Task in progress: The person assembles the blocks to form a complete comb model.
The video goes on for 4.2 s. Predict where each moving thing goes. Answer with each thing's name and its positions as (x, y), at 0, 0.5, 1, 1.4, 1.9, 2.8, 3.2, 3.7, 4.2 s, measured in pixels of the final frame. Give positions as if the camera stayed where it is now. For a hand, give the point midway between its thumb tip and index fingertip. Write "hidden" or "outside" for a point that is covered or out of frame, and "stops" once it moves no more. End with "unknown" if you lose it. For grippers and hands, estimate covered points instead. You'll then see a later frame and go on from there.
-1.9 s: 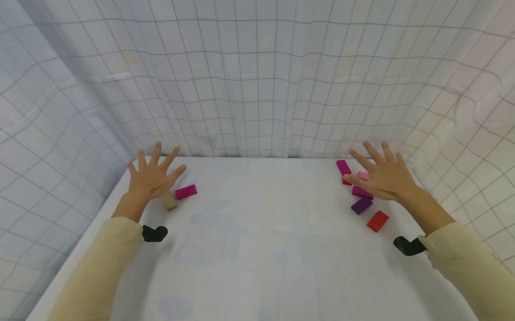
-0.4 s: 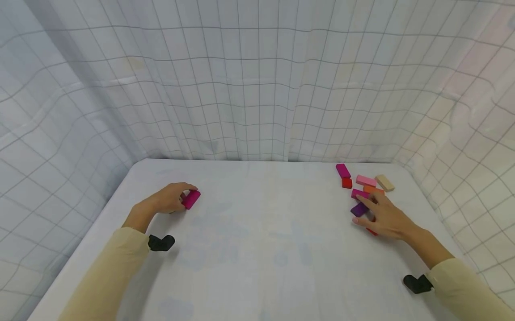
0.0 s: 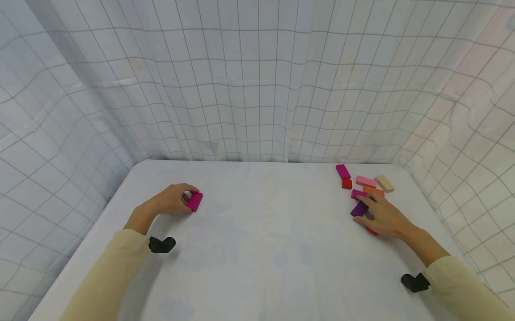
magenta rectangular block: (195, 202) (207, 201) (233, 198) (263, 202) (277, 204) (281, 197) (282, 194) (282, 193) (281, 189)
purple rectangular block: (360, 209) (354, 205) (330, 181) (303, 174) (287, 180) (282, 179) (283, 178) (281, 173) (281, 173)
left hand: (187, 202) (200, 202) (227, 200) (258, 203) (271, 205) (271, 199) (271, 196) (271, 195) (255, 199)
right hand: (347, 209) (343, 205) (319, 181) (293, 174) (276, 178) (274, 175) (274, 175) (274, 173) (273, 180)

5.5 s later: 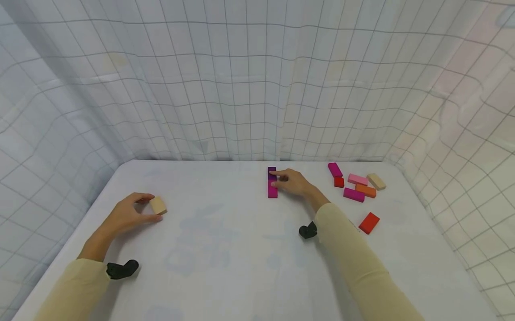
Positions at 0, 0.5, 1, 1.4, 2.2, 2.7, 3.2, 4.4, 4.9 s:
natural wood block: (158, 206) (162, 204) (192, 193) (225, 194) (270, 209) (271, 203) stops
left hand: (150, 206) (155, 203) (184, 194) (218, 194) (262, 208) (262, 205) (262, 205) (262, 184) (264, 185)
right hand: (263, 178) (262, 178) (262, 177) (262, 175) (263, 177) (263, 177) (263, 176) (287, 164) (334, 168)

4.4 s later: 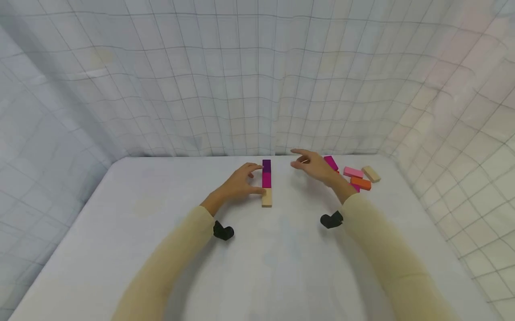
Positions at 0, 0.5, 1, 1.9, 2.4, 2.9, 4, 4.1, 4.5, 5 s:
small red cube: (334, 176) (334, 176) (334, 176) (334, 176) (334, 176) (334, 175) (322, 178) (319, 181) (310, 191) (300, 199)
right hand: (283, 159) (329, 162) (358, 176) (338, 175) (330, 174) (327, 176) (315, 180) (313, 182) (304, 192) (293, 201)

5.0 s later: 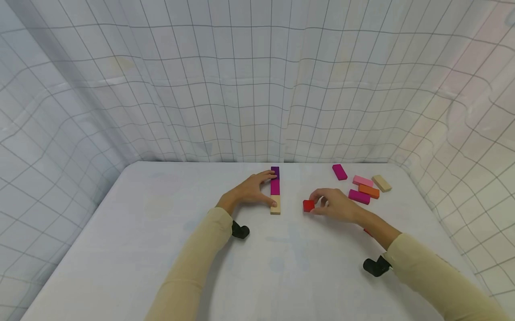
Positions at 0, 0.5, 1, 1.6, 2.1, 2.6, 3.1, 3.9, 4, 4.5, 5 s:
small red cube: (309, 206) (299, 211) (286, 218) (278, 219) stops
right hand: (302, 208) (292, 213) (280, 219) (271, 221) (269, 221) (268, 220) (288, 211) (348, 213) (355, 215) (373, 230) (365, 231)

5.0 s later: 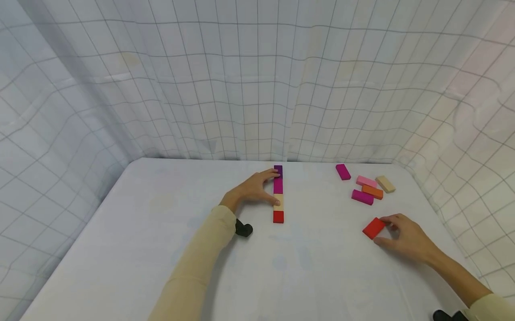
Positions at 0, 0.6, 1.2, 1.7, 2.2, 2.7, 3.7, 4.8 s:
red rectangular block: (374, 228) (367, 220) (330, 215) (297, 228) (283, 237) (280, 234) stops
right hand: (369, 231) (357, 223) (322, 216) (286, 230) (274, 238) (271, 236) (283, 229) (350, 194)

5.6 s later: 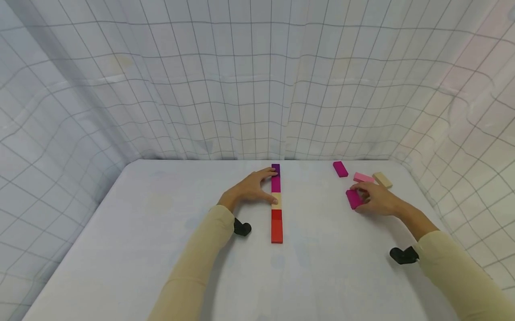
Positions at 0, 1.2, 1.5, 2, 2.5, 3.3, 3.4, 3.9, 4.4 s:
magenta rectangular block: (354, 199) (326, 208) (320, 212) (305, 230) (291, 252) (280, 256) stops
right hand: (344, 199) (316, 209) (310, 214) (294, 232) (279, 254) (271, 261) stops

